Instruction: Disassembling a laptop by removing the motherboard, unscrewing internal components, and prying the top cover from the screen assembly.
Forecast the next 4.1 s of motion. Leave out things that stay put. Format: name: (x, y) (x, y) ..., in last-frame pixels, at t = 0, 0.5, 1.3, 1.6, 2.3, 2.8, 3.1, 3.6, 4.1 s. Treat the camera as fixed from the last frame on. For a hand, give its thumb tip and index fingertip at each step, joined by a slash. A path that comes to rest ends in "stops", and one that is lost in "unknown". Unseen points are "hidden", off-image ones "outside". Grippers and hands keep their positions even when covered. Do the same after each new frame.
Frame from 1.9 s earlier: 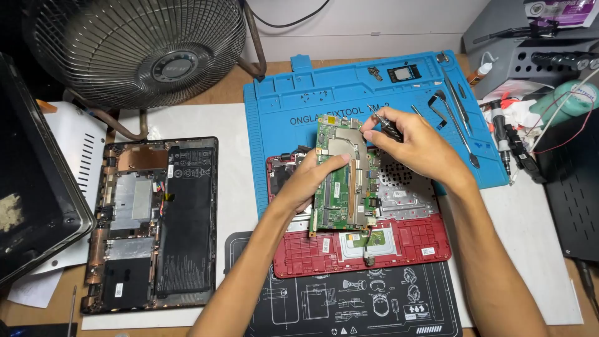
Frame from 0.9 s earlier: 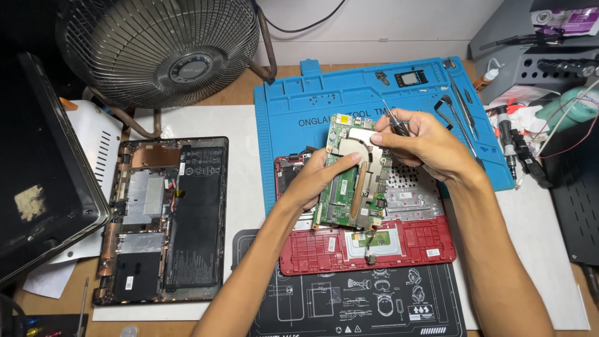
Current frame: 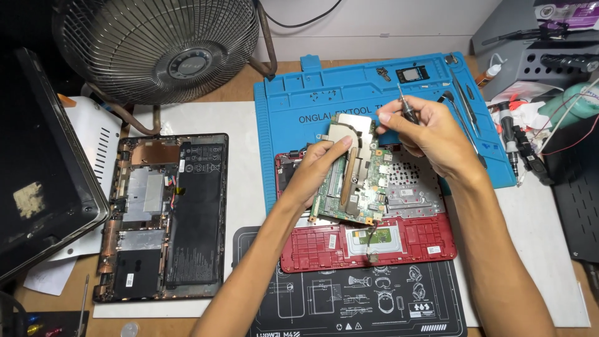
metal heatsink with copper pipe: (353, 154) (343, 144) (322, 134) (317, 134) (323, 140) (338, 146) (335, 138) (277, 124) (275, 128)
black and silver precision screwdriver: (408, 110) (396, 135) (400, 139) (397, 139) (401, 128) (388, 123) (383, 126) (382, 128) (394, 123)
left hand: (357, 136)/(358, 150) (348, 129)/(348, 143) (317, 121)/(322, 134) (317, 117)/(324, 129) (329, 142)/(330, 125) (343, 152)/(341, 139) (332, 145)/(330, 133) (279, 144)/(269, 125) (281, 145)/(271, 122)
right hand: (379, 118)/(379, 113) (377, 148)/(373, 136) (383, 153)/(376, 147) (377, 151)/(373, 146) (378, 138)/(389, 144) (361, 130)/(364, 117) (358, 131)/(357, 116) (359, 129)/(356, 115) (375, 127)/(371, 118)

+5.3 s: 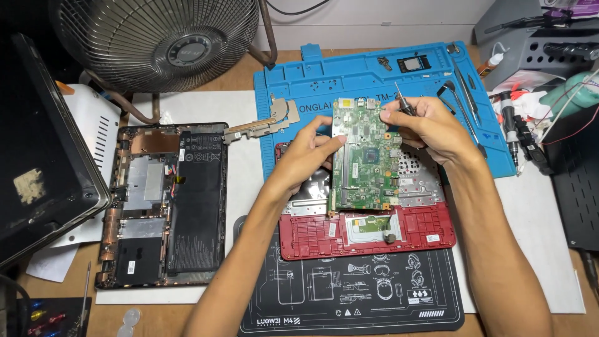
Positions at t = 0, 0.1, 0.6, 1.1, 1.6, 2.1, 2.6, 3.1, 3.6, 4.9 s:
green laptop motherboard: (366, 155) (366, 152) (346, 153) (337, 133) (291, 115) (248, 118) (246, 121) (245, 121) stops
black and silver precision screwdriver: (405, 106) (408, 103) (405, 102) (409, 100) (369, 106) (308, 101) (308, 103) (310, 104) (332, 107) (350, 110)
left hand: (341, 139)/(338, 124) (346, 135)/(341, 124) (337, 132)/(338, 122) (303, 123)/(307, 120) (242, 104)/(239, 98) (213, 116)/(209, 115) (211, 117)/(203, 109) (210, 118)/(204, 108) (229, 116)/(214, 101) (283, 128)/(290, 126)
right hand: (385, 116)/(381, 117) (388, 114)/(385, 113) (383, 113)/(380, 111) (391, 107)/(395, 103) (349, 112)/(349, 112) (289, 110)/(292, 103) (292, 114)/(296, 106) (290, 116)/(292, 107) (319, 120)/(319, 106) (333, 123)/(336, 106)

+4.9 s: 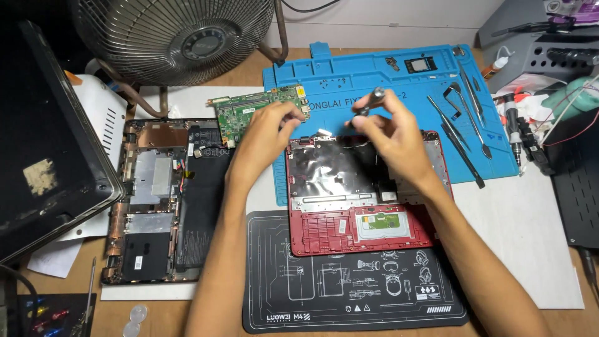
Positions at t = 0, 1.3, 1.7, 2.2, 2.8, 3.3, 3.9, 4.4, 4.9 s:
black and silver precision screwdriver: (368, 106) (304, 122) (298, 122) (304, 113) (305, 118) (305, 117) (302, 118) (303, 116) (309, 111)
left hand: (298, 123)/(304, 122) (310, 145)/(305, 137) (312, 142)/(307, 131) (319, 142)/(299, 128) (320, 143)/(299, 130) (321, 141)/(299, 130) (323, 143)/(301, 132) (320, 141)/(300, 131) (311, 140)/(305, 131)
right hand: (351, 119)/(355, 102) (294, 143)/(296, 132) (294, 137)/(296, 125) (297, 126)/(291, 120) (298, 132)/(298, 124) (296, 132)/(297, 124) (297, 133)/(298, 124) (298, 130)/(299, 120) (301, 127)/(300, 123)

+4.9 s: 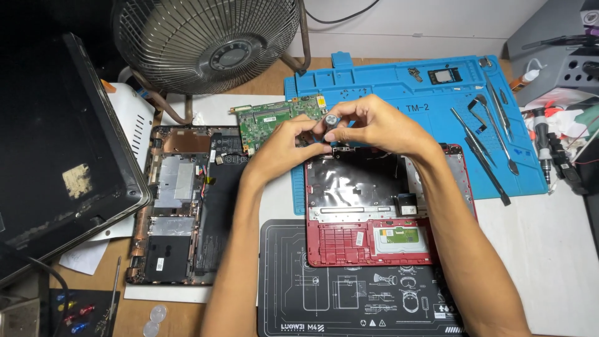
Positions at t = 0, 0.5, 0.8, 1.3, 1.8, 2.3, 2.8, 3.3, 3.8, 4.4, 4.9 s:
black and silver precision screwdriver: (331, 125) (331, 125) (328, 124) (335, 110) (338, 108) (322, 124) (320, 126) (316, 139) (308, 138) (315, 136) (314, 137)
left hand: (331, 153)/(325, 144) (331, 151)/(329, 142) (333, 160)/(318, 143) (326, 160)/(323, 153) (313, 150)/(314, 146) (309, 156)/(309, 152) (311, 159)/(310, 155) (309, 158)/(310, 153) (317, 160)/(318, 150) stops
right hand: (322, 141)/(322, 137) (323, 140)/(318, 135) (320, 145)/(315, 135) (326, 131)/(326, 120) (326, 128)/(329, 115) (310, 147)/(315, 133) (308, 147)/(315, 135) (304, 161)/(318, 145) (310, 154)/(313, 141) (312, 151)/(312, 136) (308, 149)/(299, 137)

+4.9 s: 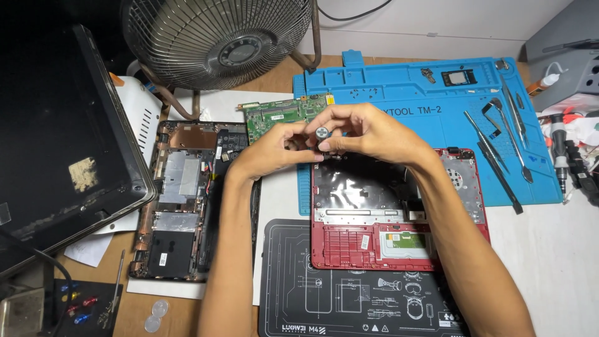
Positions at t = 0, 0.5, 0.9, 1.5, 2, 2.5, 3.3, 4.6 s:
black and silver precision screwdriver: (321, 138) (320, 140) (316, 139) (323, 140) (319, 138) (320, 136) (322, 134) (340, 98)
left hand: (326, 161)/(324, 150) (325, 163)/(325, 151) (329, 165)/(326, 145) (334, 171)/(325, 153) (333, 167)/(321, 151) (333, 166)/(326, 149) (315, 172)/(313, 151) (323, 131)/(326, 124)
right hand: (315, 149)/(306, 136) (319, 151)/(315, 144) (313, 152)/(316, 136) (314, 156)/(314, 148) (313, 154)/(318, 143) (314, 152)/(314, 141) (317, 151)/(307, 141) (330, 116)/(328, 98)

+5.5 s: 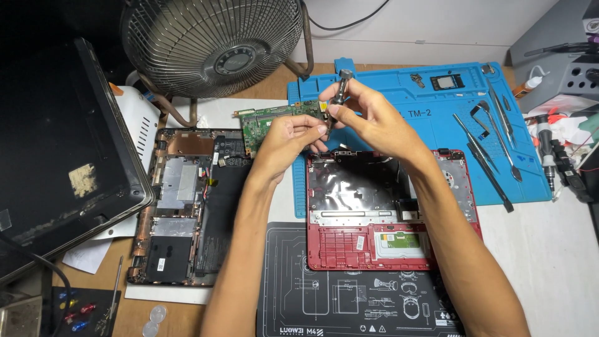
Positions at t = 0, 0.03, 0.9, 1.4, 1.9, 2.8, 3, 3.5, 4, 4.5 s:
black and silver precision screwdriver: (339, 96) (339, 96) (336, 110) (359, 101) (379, 90) (342, 105) (342, 104) (360, 103) (402, 91) (380, 86)
left hand: (327, 128)/(330, 126) (326, 127)/(329, 126) (320, 123)/(322, 125) (323, 116)/(330, 117) (329, 125)/(330, 121) (327, 117)/(335, 126) (327, 118)/(333, 129) (336, 112)/(346, 127) (336, 131)/(336, 130) (331, 146)/(328, 152)
right hand: (330, 106)/(322, 95) (330, 106)/(321, 96) (324, 125)/(324, 120) (340, 109)/(344, 109) (373, 101)/(377, 104) (322, 129)/(332, 119) (324, 127)/(335, 119) (348, 120)/(357, 119) (394, 106)/(399, 110) (376, 100)/(382, 103)

